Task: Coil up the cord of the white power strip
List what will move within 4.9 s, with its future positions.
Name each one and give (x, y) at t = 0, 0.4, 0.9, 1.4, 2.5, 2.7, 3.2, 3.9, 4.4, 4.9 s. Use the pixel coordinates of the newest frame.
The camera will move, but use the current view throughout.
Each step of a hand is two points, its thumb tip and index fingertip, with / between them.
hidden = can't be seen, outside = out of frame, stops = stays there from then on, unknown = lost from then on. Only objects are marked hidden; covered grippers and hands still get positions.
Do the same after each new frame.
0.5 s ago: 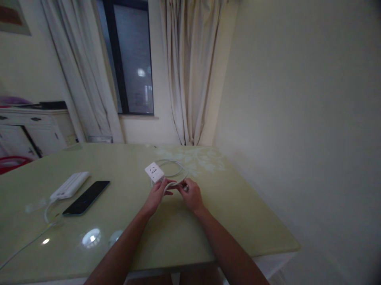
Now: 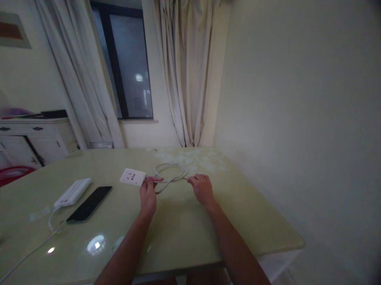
white power strip with cord: (133, 177) (114, 179) (137, 172) (152, 179) (143, 163) (156, 166) (163, 170) (173, 170) (180, 169) (182, 169)
left hand: (148, 176)/(154, 181) (134, 175)/(136, 179) (155, 188)/(151, 176) (160, 181)/(162, 180) (141, 179)/(144, 190) (149, 183)/(151, 194) (151, 183)/(154, 194) (163, 190)/(164, 198) (180, 193)/(179, 196) (186, 192)/(187, 193)
right hand: (189, 181)/(189, 181) (202, 179)/(203, 181) (196, 183)/(199, 182) (190, 184)/(191, 183) (208, 174)/(207, 172) (208, 174)/(206, 171) (203, 175)/(200, 165) (188, 180)/(188, 182) (189, 179)/(187, 183) (183, 183)/(182, 187)

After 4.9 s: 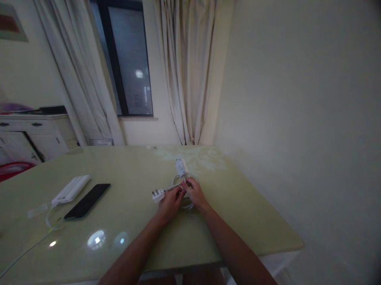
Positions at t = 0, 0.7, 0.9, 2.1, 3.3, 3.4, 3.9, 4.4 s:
white power strip with cord: (181, 167) (180, 174) (179, 174) (172, 203) (186, 188) (192, 191) (197, 197) (194, 194)
left hand: (185, 190)/(186, 192) (181, 194)/(184, 181) (180, 196)/(184, 182) (160, 181)/(164, 181) (155, 176)/(164, 179) (145, 174)/(154, 178) (152, 178)/(157, 180) (164, 184)/(159, 184)
right hand: (182, 181)/(181, 185) (184, 180)/(185, 191) (183, 183)/(184, 194) (182, 182)/(184, 184) (180, 188)/(181, 192) (185, 189)/(186, 194) (186, 185)/(187, 191) (194, 174)/(192, 181)

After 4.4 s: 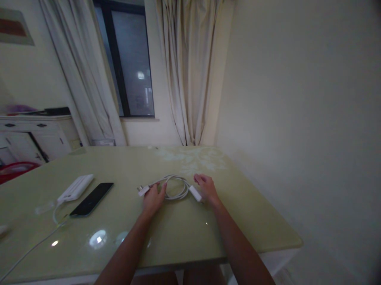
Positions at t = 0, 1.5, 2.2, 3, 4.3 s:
white power strip with cord: (195, 193) (176, 203) (163, 179) (161, 178) (186, 214)
left hand: (165, 184)/(160, 184) (151, 183)/(150, 178) (149, 186)/(153, 178) (180, 195)/(184, 190) (172, 186)/(173, 181)
right hand: (195, 174)/(193, 181) (184, 184)/(184, 177) (185, 184)/(183, 181) (178, 201)/(175, 199) (188, 186)/(187, 183)

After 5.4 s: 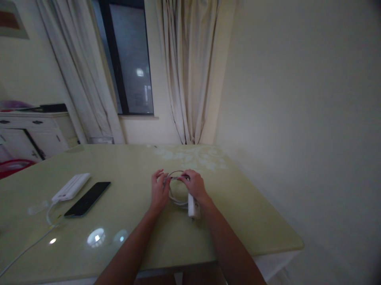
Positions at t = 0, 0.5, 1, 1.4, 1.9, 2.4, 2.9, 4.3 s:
white power strip with cord: (193, 207) (182, 192) (183, 202) (158, 176) (147, 172) (153, 169) stops
left hand: (168, 178)/(169, 176) (152, 180)/(153, 172) (175, 193)/(186, 186) (144, 174)/(145, 169) (132, 184)/(130, 176) (182, 193)/(179, 195) (176, 185)/(174, 185) (171, 183)/(173, 175)
right hand: (179, 176)/(181, 178) (214, 163)/(210, 173) (210, 162)/(209, 176) (220, 165)/(216, 177) (218, 165)/(215, 178) (212, 165)/(210, 178) (185, 173)/(180, 182) (175, 184)/(174, 175)

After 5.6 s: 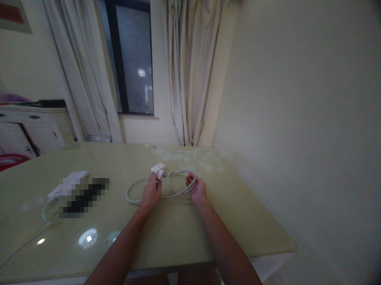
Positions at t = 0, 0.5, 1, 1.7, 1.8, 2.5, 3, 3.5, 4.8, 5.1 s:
white power strip with cord: (158, 169) (163, 168) (163, 168) (164, 168) (164, 170) (177, 180) (173, 181) (148, 169) (137, 174) (135, 173)
left hand: (161, 181)/(161, 175) (124, 176)/(132, 172) (137, 175)/(137, 174) (144, 179)/(147, 176) (146, 179)/(150, 175) (159, 179)/(163, 178) (159, 185)/(159, 182) (143, 178)/(147, 177) (169, 186)/(168, 187) (161, 182)/(163, 180)
right hand: (194, 175)/(189, 174) (209, 172)/(205, 171) (209, 172)/(209, 164) (199, 175)/(198, 164) (199, 175)/(199, 164) (194, 175)/(191, 166) (201, 173)/(198, 165) (201, 172)/(197, 166) unknown

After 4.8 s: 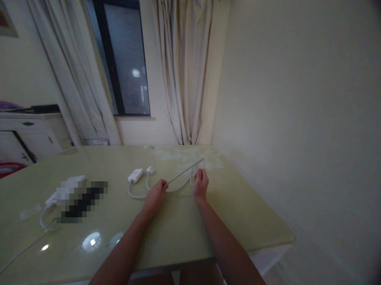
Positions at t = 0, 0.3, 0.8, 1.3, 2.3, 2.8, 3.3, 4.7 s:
left hand: (168, 186)/(168, 187) (160, 182)/(162, 181) (166, 184)/(171, 182) (163, 181)/(166, 180) (176, 192)/(174, 195) (168, 186)/(175, 190) (169, 189)/(168, 189) (146, 178)/(151, 184)

